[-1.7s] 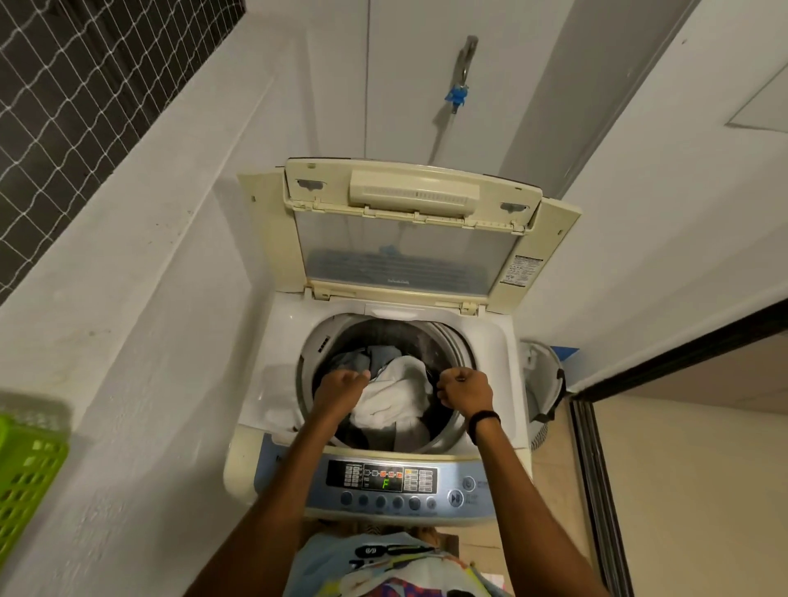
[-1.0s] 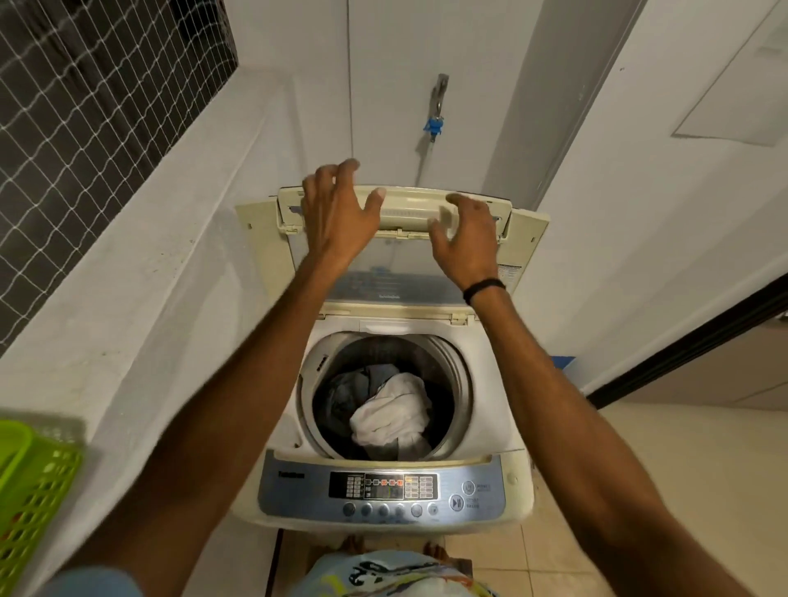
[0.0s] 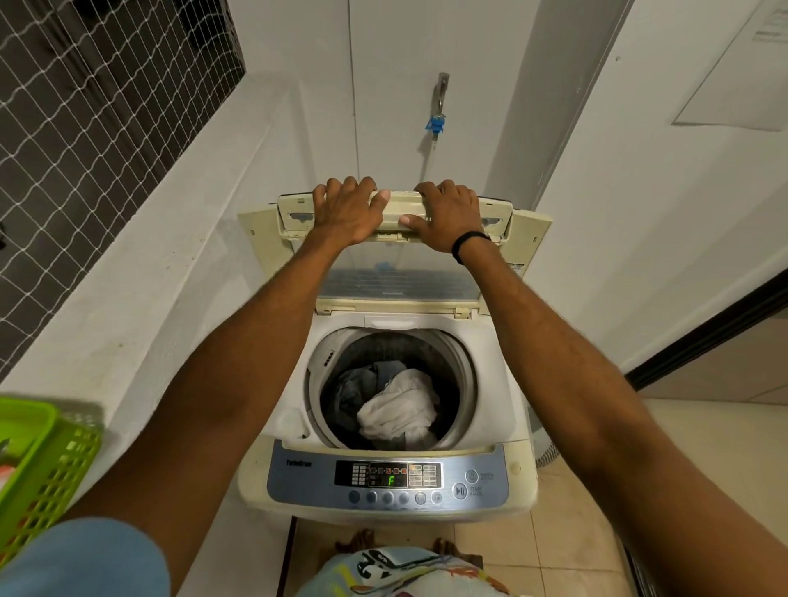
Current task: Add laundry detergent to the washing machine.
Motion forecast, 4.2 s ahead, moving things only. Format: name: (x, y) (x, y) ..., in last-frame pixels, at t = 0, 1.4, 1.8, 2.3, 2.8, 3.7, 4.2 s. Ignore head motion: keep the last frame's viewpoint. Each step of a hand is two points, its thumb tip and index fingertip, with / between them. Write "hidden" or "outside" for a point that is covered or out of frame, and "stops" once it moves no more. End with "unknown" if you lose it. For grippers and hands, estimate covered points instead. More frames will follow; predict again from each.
left hand: (381, 195)/(369, 194) (376, 203)/(364, 204) (377, 190)/(366, 190) (375, 169)/(369, 175) (374, 168)/(369, 177) (357, 235)/(349, 228) (379, 311)/(388, 324)
right hand: (404, 217)/(420, 194) (422, 230)/(431, 202) (444, 250)/(442, 202) (442, 228)/(438, 184) (440, 227)/(448, 200) (397, 318)/(397, 325) (402, 320)/(399, 326)

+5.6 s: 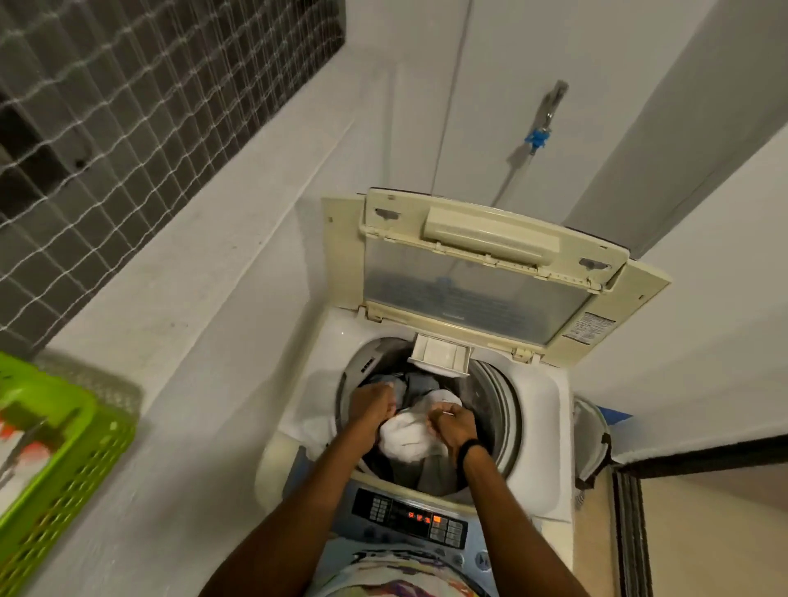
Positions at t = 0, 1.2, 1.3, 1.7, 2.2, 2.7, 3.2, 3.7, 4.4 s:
metal spoon: (22, 446) (47, 455) (25, 457) (20, 473) (21, 453) (63, 423) (229, 344) (416, 332) (455, 367)
white and orange detergent bag: (18, 465) (20, 472) (14, 471) outside (15, 480) (21, 470) stops
left hand: (392, 387)/(396, 397) outside outside outside outside outside (27, 400)/(33, 396) (347, 339)/(353, 344) (421, 357)/(421, 363)
right hand: (436, 420)/(429, 420) outside/(1, 434) outside outside outside (53, 431)/(48, 439) (258, 355)/(248, 355) (450, 345)/(444, 345) (471, 373)/(466, 375)

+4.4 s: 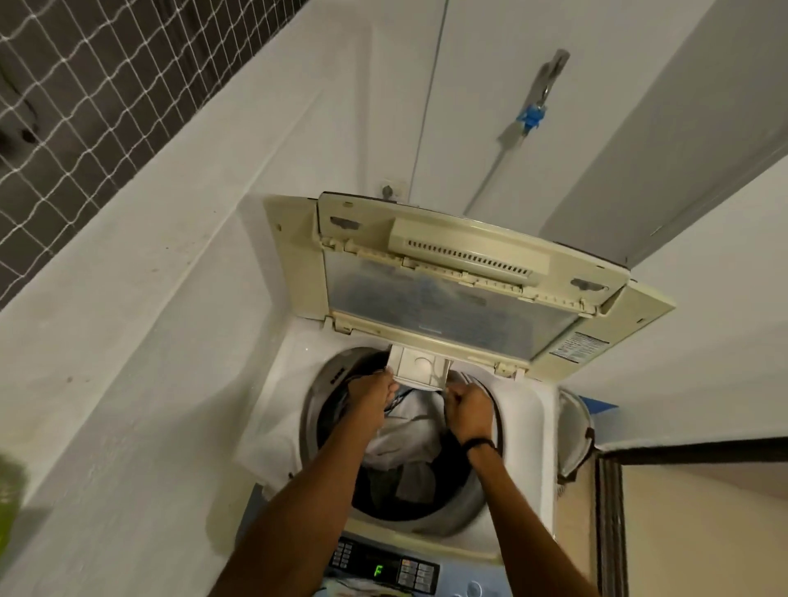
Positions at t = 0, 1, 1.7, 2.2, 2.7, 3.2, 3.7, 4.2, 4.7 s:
metal spoon: (433, 378) (418, 388) outside outside outside outside outside (202, 407) (431, 370)
left hand: (395, 373)/(394, 381) (349, 375)/(358, 375) unknown
right hand: (448, 394)/(443, 395) (443, 409)/(432, 402) outside outside outside outside outside (272, 388)/(263, 393) (459, 375)/(455, 395)

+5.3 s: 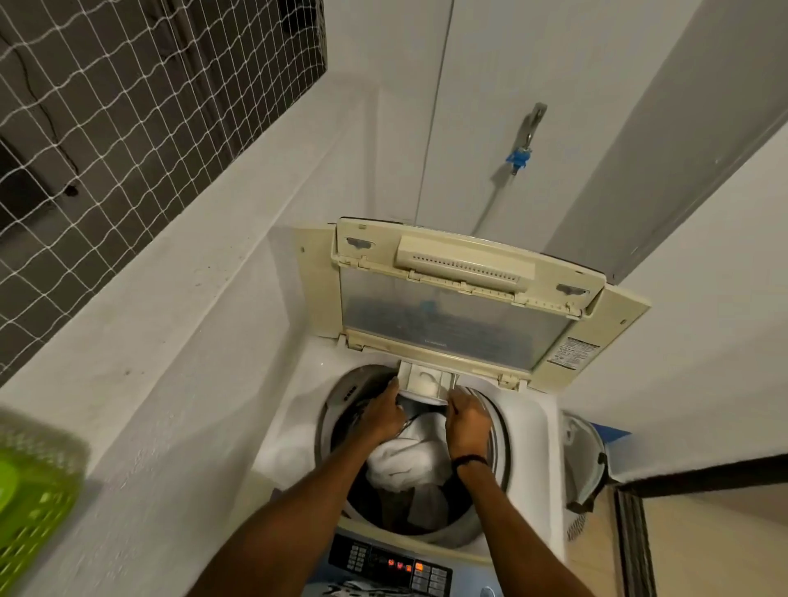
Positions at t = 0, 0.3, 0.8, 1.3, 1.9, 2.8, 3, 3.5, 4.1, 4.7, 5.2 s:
metal spoon: (437, 388) (439, 387) (424, 376) (45, 453) outside outside outside outside (196, 403) (443, 381) (436, 385)
left hand: (399, 406)/(393, 375) (398, 404)/(393, 376) (361, 382)/(363, 370) outside outside outside outside outside outside (379, 390)/(388, 398) (396, 402)/(398, 385)
right hand: (452, 406)/(448, 399) (457, 400)/(451, 405) (445, 392)/(440, 387) (134, 432)/(115, 433) outside outside outside outside (265, 381)/(255, 386) (469, 396)/(461, 401) (455, 409)/(447, 415)

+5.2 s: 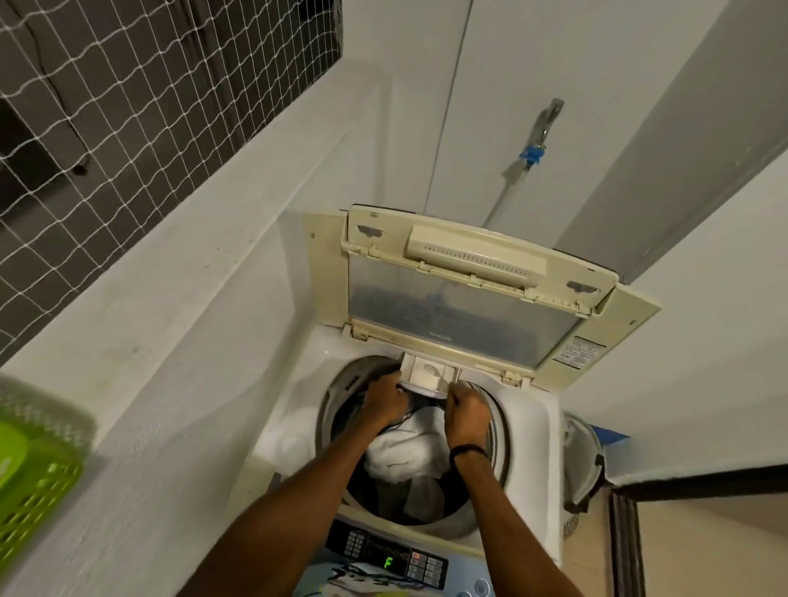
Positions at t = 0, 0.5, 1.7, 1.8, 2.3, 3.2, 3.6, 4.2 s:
metal spoon: (440, 378) (417, 369) outside outside outside outside outside (307, 376)
left hand: (399, 393)/(401, 377) (363, 383)/(360, 364) outside outside outside outside outside (161, 416)/(164, 413)
right hand: (457, 403)/(449, 409) (446, 383)/(443, 382) outside outside outside outside outside (367, 373)/(356, 375)

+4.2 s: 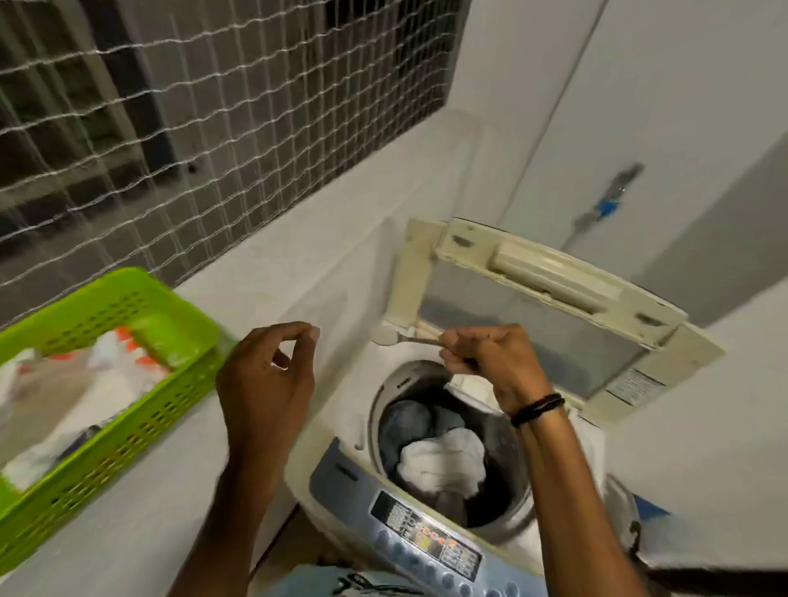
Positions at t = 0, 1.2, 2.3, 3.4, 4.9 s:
metal spoon: (409, 338) (502, 384) (115, 358) (89, 391) (502, 388)
left hand: (314, 333)/(317, 332) (450, 399)/(449, 372) outside outside (455, 388)/(454, 391)
right hand: (457, 346)/(451, 345) (523, 400)/(515, 400) (166, 324)/(150, 338) (140, 357)/(144, 366) (521, 402)/(516, 398)

